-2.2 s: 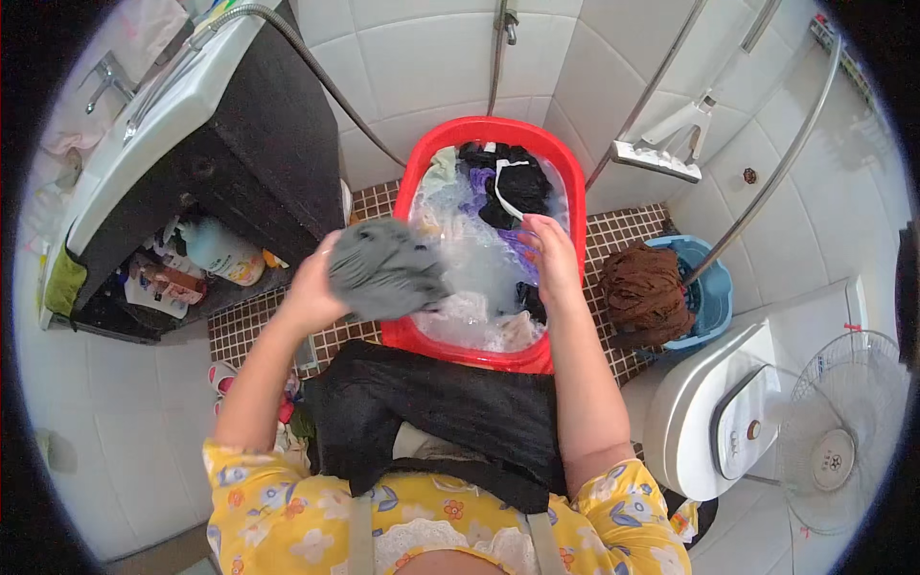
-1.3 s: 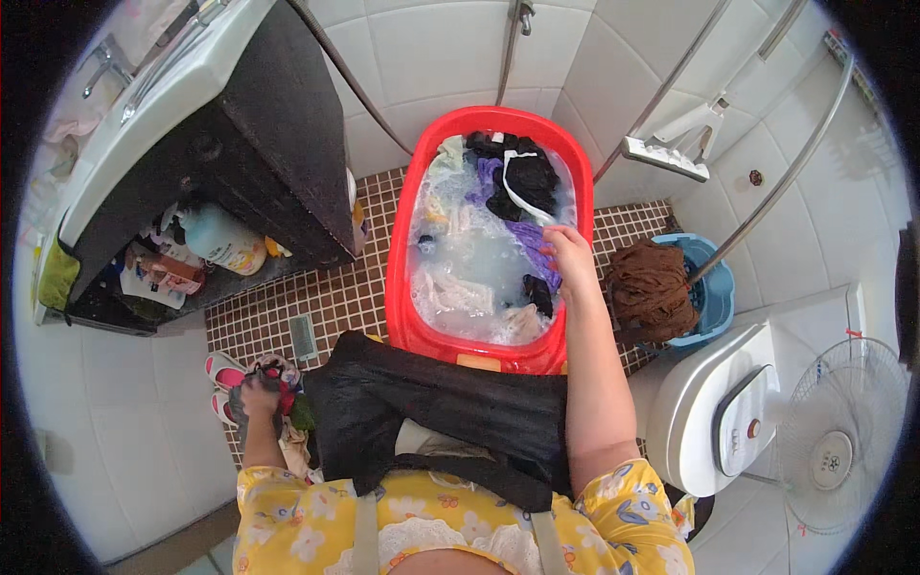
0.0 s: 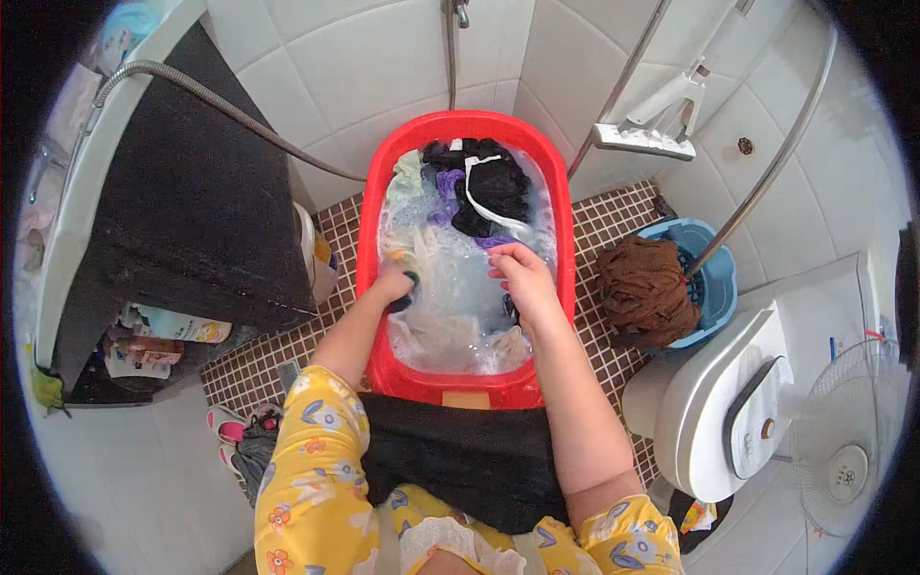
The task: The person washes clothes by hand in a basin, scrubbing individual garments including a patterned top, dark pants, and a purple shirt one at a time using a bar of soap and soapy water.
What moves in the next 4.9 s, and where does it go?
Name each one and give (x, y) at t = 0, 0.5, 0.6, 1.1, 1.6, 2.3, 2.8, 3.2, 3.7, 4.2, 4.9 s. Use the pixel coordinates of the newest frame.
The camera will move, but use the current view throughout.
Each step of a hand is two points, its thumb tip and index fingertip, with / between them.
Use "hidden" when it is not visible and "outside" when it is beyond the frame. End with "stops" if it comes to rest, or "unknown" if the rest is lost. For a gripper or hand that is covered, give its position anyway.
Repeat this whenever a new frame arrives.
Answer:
dark navy garment: (402, 292) (428, 306) (434, 310) (435, 350) stops
white and yellow patterned top: (418, 249) (418, 249) (418, 249) (431, 252) (426, 257) (469, 250) (472, 282) (450, 277) (461, 234) (498, 200) (473, 230)
left hand: (409, 288)/(410, 285) (436, 313)/(437, 301) (444, 325)/(441, 312) (422, 278)/(422, 264) (426, 220)/(425, 218) (416, 191)/(412, 185) (407, 238)/(429, 247) (413, 187)/(446, 190) (376, 149)/(402, 149) (407, 90)/(456, 90) (433, 104)/(454, 107)
right hand: (494, 257)/(490, 256) (482, 260)/(478, 260) (486, 262)/(482, 262) (489, 266)/(485, 264) (472, 278)/(477, 266) (521, 238)/(520, 228) (552, 231)/(555, 239) (481, 292)/(494, 281) (439, 325)/(474, 264) (446, 335)/(461, 311) (487, 284)/(482, 267)

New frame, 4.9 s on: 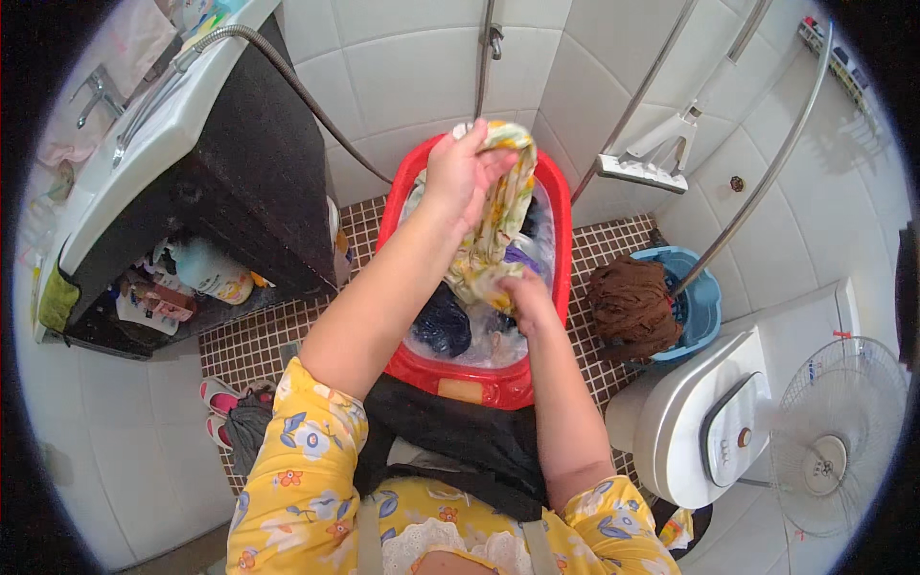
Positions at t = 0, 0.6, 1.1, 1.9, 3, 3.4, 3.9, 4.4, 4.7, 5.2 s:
white and yellow patterned top: (496, 223) (476, 268) (481, 251) (491, 252) (483, 286) (488, 286) (472, 304) (460, 238) (469, 217) (457, 277)
left hand: (480, 118)/(495, 123) (488, 340)/(477, 319) (477, 278)/(459, 261) (446, 220)/(457, 229) (489, 305)/(484, 293) (479, 307)/(500, 306) (491, 330)/(510, 311) (470, 228)/(500, 204) (463, 220)/(477, 194) (463, 279)/(462, 267)
right hand: (498, 280)/(495, 265) (543, 230)/(540, 224) (566, 231)/(552, 209) (564, 228)/(597, 199) (542, 224)/(536, 242) (557, 223)/(540, 231) (486, 243)/(485, 231) (444, 289)/(481, 247) (508, 253)/(501, 241) (420, 308)/(422, 296)

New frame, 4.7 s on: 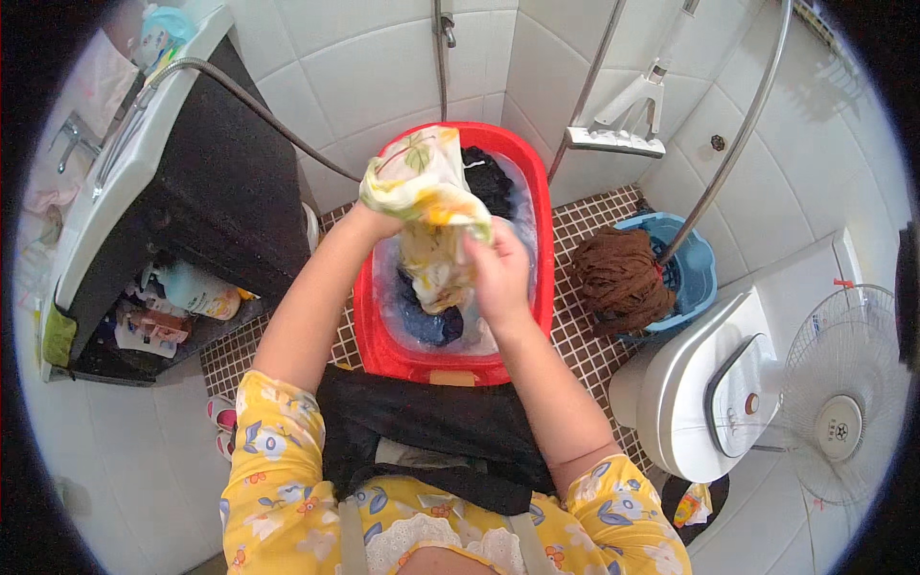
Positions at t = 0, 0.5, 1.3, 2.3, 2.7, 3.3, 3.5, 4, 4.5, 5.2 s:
white and yellow patterned top: (427, 206) (433, 269) (415, 278) (387, 265) (422, 298) (402, 281) (435, 273) (437, 308) (454, 269) (472, 282)
left hand: (427, 210)/(437, 183) (444, 271)/(442, 259) (461, 242)/(467, 234) (413, 200)/(437, 204) unknown
right hand: (465, 235)/(456, 224) (390, 301)/(391, 290) (434, 244)/(436, 259) (418, 244)/(431, 239) (429, 251)/(424, 262) (415, 274)/(429, 277) (408, 288)/(419, 288) (466, 295)/(477, 281) (582, 219)/(572, 214) (589, 187)/(557, 177)

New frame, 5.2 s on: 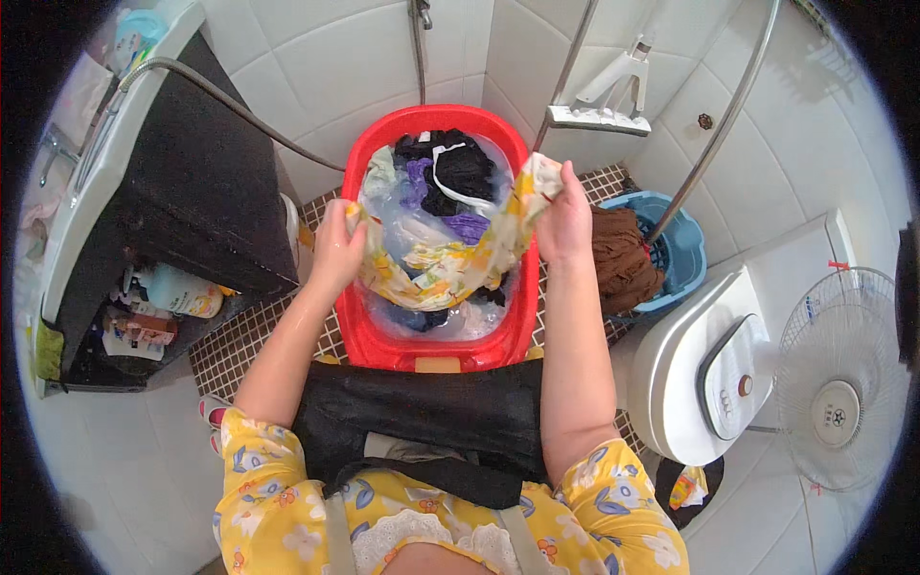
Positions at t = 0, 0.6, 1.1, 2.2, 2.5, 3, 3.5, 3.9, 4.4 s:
white and yellow patterned top: (453, 266) (442, 224) (441, 225) (430, 202) (415, 83) (423, 175) (426, 250) (438, 269) (435, 272)
left hand: (372, 228)/(354, 213) (492, 271)/(496, 258) (401, 240)/(378, 245) (313, 148)/(313, 141) (270, 6)/(259, 6) (325, 101)/(312, 108) (452, 312)/(454, 278) (407, 301)/(404, 297) (407, 300)/(407, 294)
right hand: (571, 164)/(537, 156) (548, 177)/(469, 154) (497, 219)/(501, 215) (540, 206)/(574, 192) (601, 11)/(628, 14) (539, 94)/(545, 90) (419, 286)/(418, 272) (440, 358)/(424, 345) (444, 381)/(426, 366)

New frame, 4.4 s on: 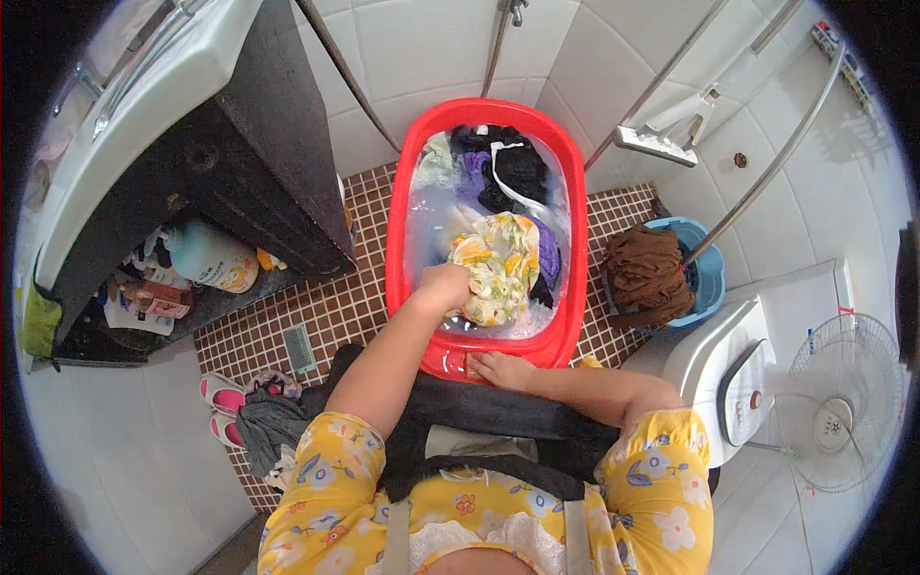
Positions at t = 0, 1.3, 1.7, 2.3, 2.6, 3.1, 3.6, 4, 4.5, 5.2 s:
white and yellow patterned top: (494, 267) (490, 267) (493, 263) (495, 267) (491, 269) (490, 265) (492, 271) (508, 257) (498, 264) (476, 280)
orange soap bar: (480, 365) (449, 313) hidden hidden hidden hidden hidden (541, 223) (527, 226) hidden
left hand: (463, 292)/(461, 286) (453, 359)/(451, 344) (454, 361)/(447, 352) (457, 362)/(457, 356) (456, 361)/(456, 354) (458, 362)/(456, 353) (457, 361)/(448, 353) (504, 322)/(486, 278) (489, 332)/(484, 317) (460, 370)/(461, 360)
right hand: (485, 376)/(468, 359) (449, 324)/(446, 303) (466, 307)/(457, 293) (438, 330)/(429, 317) (464, 299)/(457, 292) (482, 288)/(483, 272) (508, 272)/(498, 264) (532, 225)/(532, 221) (524, 232)/(523, 223) (453, 294)/(449, 289)

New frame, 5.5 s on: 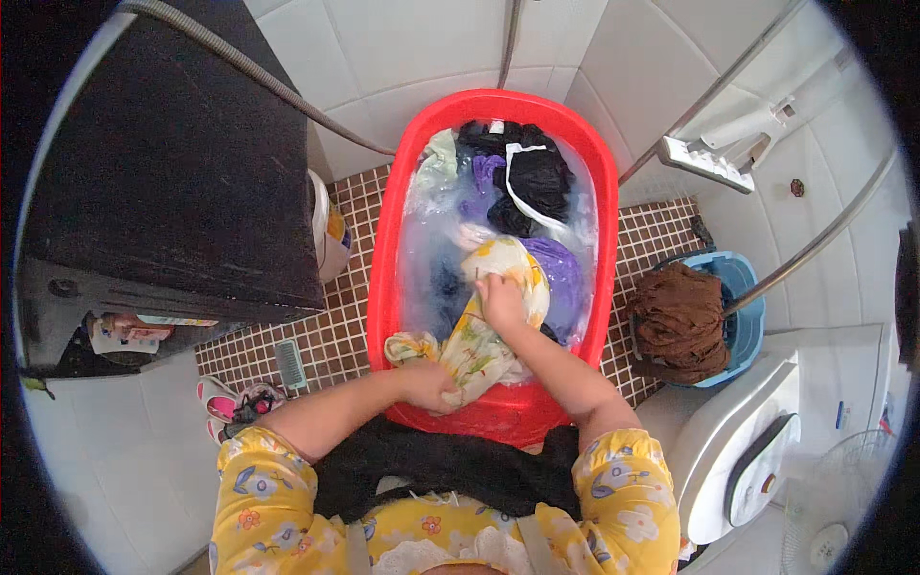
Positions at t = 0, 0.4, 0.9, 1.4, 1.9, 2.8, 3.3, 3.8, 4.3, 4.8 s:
white and yellow patterned top: (482, 319) (490, 305) (480, 321) (492, 303) (461, 328) (452, 327) (443, 357) (454, 329) (428, 328) (456, 327)
orange soap bar: hidden hidden hidden (542, 243) (510, 264) (446, 306) (471, 293) (493, 281) (498, 281) (460, 253)
left hand: (452, 413)/(444, 399) (465, 407)/(448, 409) (452, 396)/(440, 384) (505, 359)/(497, 329) (418, 389)/(430, 374) (419, 372)/(439, 353) (429, 390)/(450, 381) (451, 371)/(450, 315) (442, 307)/(454, 303) (463, 267)/(483, 265)
right hand: (480, 291)/(486, 280) (444, 347)/(435, 332) (506, 257)/(512, 252) (542, 241)/(540, 235) (413, 362)/(406, 339) (447, 309)/(446, 288) (453, 315)/(443, 298) (490, 292)/(490, 271) (495, 288)/(500, 270) (446, 282)/(452, 253)

